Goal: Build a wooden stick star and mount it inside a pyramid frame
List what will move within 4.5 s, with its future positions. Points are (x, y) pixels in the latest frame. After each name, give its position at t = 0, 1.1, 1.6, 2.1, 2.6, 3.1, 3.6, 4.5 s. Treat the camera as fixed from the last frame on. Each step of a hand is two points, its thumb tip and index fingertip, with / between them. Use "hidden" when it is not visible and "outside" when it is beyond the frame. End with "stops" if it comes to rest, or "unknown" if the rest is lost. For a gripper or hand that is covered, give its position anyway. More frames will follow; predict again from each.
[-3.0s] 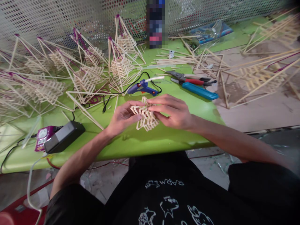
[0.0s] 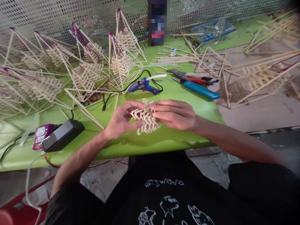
layered wooden stick star: (147, 118) (152, 114) (149, 114) (146, 116) (146, 117) (144, 114) (144, 111) (144, 106)
left hand: (146, 125)/(146, 108) (144, 122)/(142, 113) (145, 123)/(143, 111) (144, 124)/(147, 105) (142, 120)/(146, 107) (144, 121)/(142, 106) (143, 120)/(141, 104) (141, 116)/(142, 108)
right hand: (157, 120)/(153, 120) (158, 122)/(158, 125) (157, 122)/(156, 123) (154, 118)/(155, 117) (154, 118)/(155, 117) (154, 115)/(157, 117) (152, 114)/(149, 116) (151, 111)/(145, 113)

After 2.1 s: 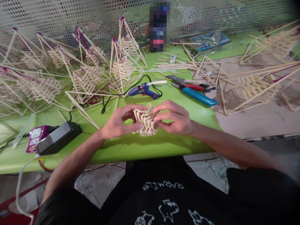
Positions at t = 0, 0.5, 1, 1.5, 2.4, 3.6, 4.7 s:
layered wooden stick star: (146, 121) (146, 122) (144, 119) (144, 116) (144, 110) (150, 126) (151, 129)
left hand: (144, 129)/(147, 110) (142, 125)/(146, 111) (143, 125)/(142, 110) (143, 125)/(141, 109) (140, 120)/(142, 112) (146, 147)/(153, 144) (144, 139)/(154, 145)
right hand: (154, 123)/(154, 122) (153, 123)/(155, 122) (154, 119)/(157, 122) (152, 119)/(148, 121) (151, 116)/(145, 118) (156, 123)/(156, 129) (153, 129)/(156, 134)

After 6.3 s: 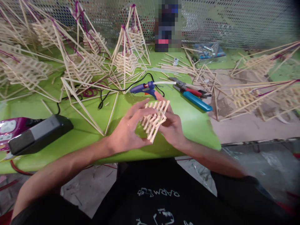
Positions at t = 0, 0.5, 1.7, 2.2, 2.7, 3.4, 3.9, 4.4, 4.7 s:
left hand: (149, 135)/(157, 112) (151, 135)/(160, 111) (152, 135)/(160, 106) (152, 135)/(159, 107) (153, 137)/(162, 108) (148, 129)/(158, 106) (149, 129)/(157, 108) (148, 128)/(159, 109) (148, 128)/(159, 110)
right hand: (148, 123)/(149, 116) (148, 123)/(148, 117) (160, 117)/(154, 113) (157, 119)/(153, 116) (151, 125)/(152, 121) (159, 119)/(153, 116) (158, 120)/(153, 119) (158, 120)/(155, 116) (158, 119)/(154, 116)

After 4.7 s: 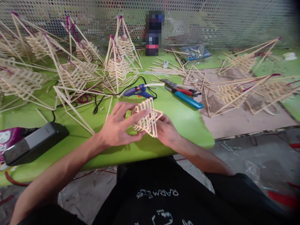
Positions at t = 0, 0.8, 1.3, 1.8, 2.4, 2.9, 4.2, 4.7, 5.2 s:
left hand: (141, 129)/(149, 110) (138, 127)/(149, 115) (142, 126)/(138, 94) (142, 122)/(133, 95) (144, 126)/(138, 98) (142, 123)/(138, 99) (142, 125)/(139, 100) stops
right hand: (150, 119)/(146, 116) (156, 122)/(151, 116) (156, 120)/(153, 118) (151, 120)/(151, 118) (160, 116)/(150, 121) (153, 117)/(149, 119) (154, 121)/(150, 120) (153, 121)/(149, 120) (154, 120)/(152, 121)

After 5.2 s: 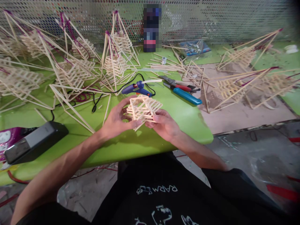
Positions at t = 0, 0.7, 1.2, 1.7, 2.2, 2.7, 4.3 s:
layered wooden stick star: (143, 111) (143, 111) (144, 113) (147, 116) (145, 116) (145, 116) (147, 119)
left hand: (141, 123)/(138, 98) (140, 123)/(137, 97) (141, 127)/(138, 97) (140, 138)/(141, 98) (138, 138)/(140, 98) (138, 138)/(140, 97) (137, 133)/(147, 106)
right hand: (151, 117)/(150, 118) (150, 117)/(148, 117) (151, 122)/(147, 116) (150, 135)/(148, 124) (149, 138)/(145, 121) (149, 136)/(148, 126) (161, 127)/(150, 125)

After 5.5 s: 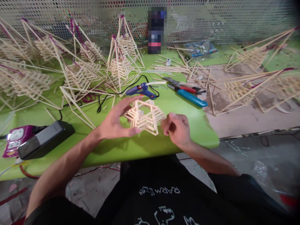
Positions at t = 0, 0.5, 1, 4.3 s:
layered wooden stick star: (145, 117) (144, 116) (154, 115) (172, 109)
left hand: (139, 133)/(143, 98) (144, 133)/(143, 99) (143, 129)/(137, 91) unknown
right hand: (171, 113)/(166, 131) (152, 137)/(148, 100) (157, 128)/(156, 99) (176, 125)/(180, 97)

